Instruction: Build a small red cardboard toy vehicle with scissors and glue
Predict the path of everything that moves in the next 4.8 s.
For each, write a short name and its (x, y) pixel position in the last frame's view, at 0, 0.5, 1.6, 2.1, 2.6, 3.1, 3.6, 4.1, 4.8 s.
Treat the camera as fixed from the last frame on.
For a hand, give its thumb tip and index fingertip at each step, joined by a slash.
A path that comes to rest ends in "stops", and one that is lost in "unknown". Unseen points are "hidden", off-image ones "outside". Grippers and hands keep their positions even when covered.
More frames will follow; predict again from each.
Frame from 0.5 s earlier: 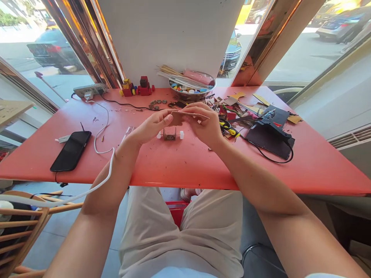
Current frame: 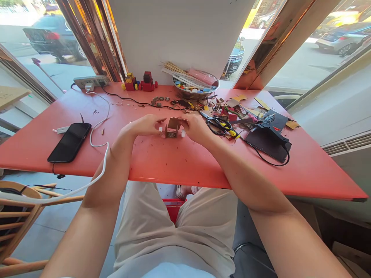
red and brown folded cardboard piece: (174, 124) (174, 126) (174, 124) (176, 119) (174, 119) (175, 121) (179, 115) (178, 116) (180, 113)
left hand: (161, 131)/(165, 124) (165, 135)/(171, 130) (169, 130)/(171, 126) (172, 126)/(169, 122) (176, 126)/(170, 122) (176, 128)/(172, 123) (176, 121)/(181, 114) (176, 116)/(179, 119) (176, 108)/(170, 108)
right hand: (177, 121)/(172, 127) (174, 126)/(168, 126) (174, 131)/(168, 123) (175, 123)/(170, 119) (176, 116)/(173, 121) (176, 116)/(173, 123) (178, 111)/(174, 116) (178, 114)/(174, 118) (182, 112)/(182, 111)

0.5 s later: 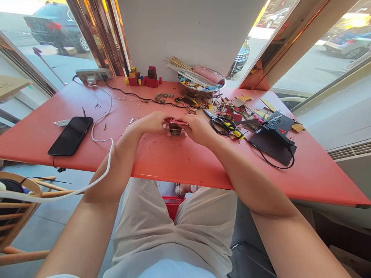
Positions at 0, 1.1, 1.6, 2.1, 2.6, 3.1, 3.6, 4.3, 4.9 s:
red and brown folded cardboard piece: (177, 124) (178, 122) (180, 117) (178, 117) (178, 118) (183, 112) (182, 113) (185, 110) (186, 112)
left hand: (168, 133)/(173, 128) (172, 128)/(175, 123) (175, 124)/(172, 119) (180, 124)/(174, 119) (179, 126)/(176, 121) (180, 118)/(185, 111) (180, 113)/(183, 116) (181, 105)/(175, 105) (185, 109)/(180, 106)
right hand: (177, 124)/(171, 124) (177, 129)/(171, 120) (178, 121)/(173, 116) (180, 113)/(176, 118) (180, 114)/(177, 120) (183, 108)/(178, 114) (182, 111)/(178, 116) (187, 110)/(187, 108) (188, 111)/(189, 107)

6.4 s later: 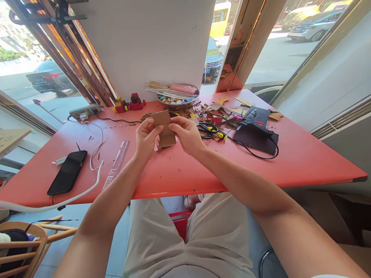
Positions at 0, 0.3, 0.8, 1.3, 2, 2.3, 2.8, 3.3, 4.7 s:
red and brown folded cardboard piece: (163, 128) (166, 130) (171, 129) (168, 132) (170, 133) (165, 128) (169, 129) (168, 128) (173, 131)
left hand: (167, 123)/(156, 126) (167, 127)/(155, 129) (159, 117)/(163, 128) (170, 130)/(164, 129) (174, 130)/(161, 134) (163, 121)/(154, 127) (172, 136)/(163, 129) (177, 132)/(161, 133) (167, 120)/(165, 135)
right hand: (167, 125)/(167, 124) (168, 126)/(171, 125) (168, 128)/(174, 125) (170, 130)/(166, 126) (163, 127)/(172, 131) (162, 120)/(166, 131) (165, 119)/(163, 128) (165, 127)/(159, 126) (169, 112)/(174, 132)

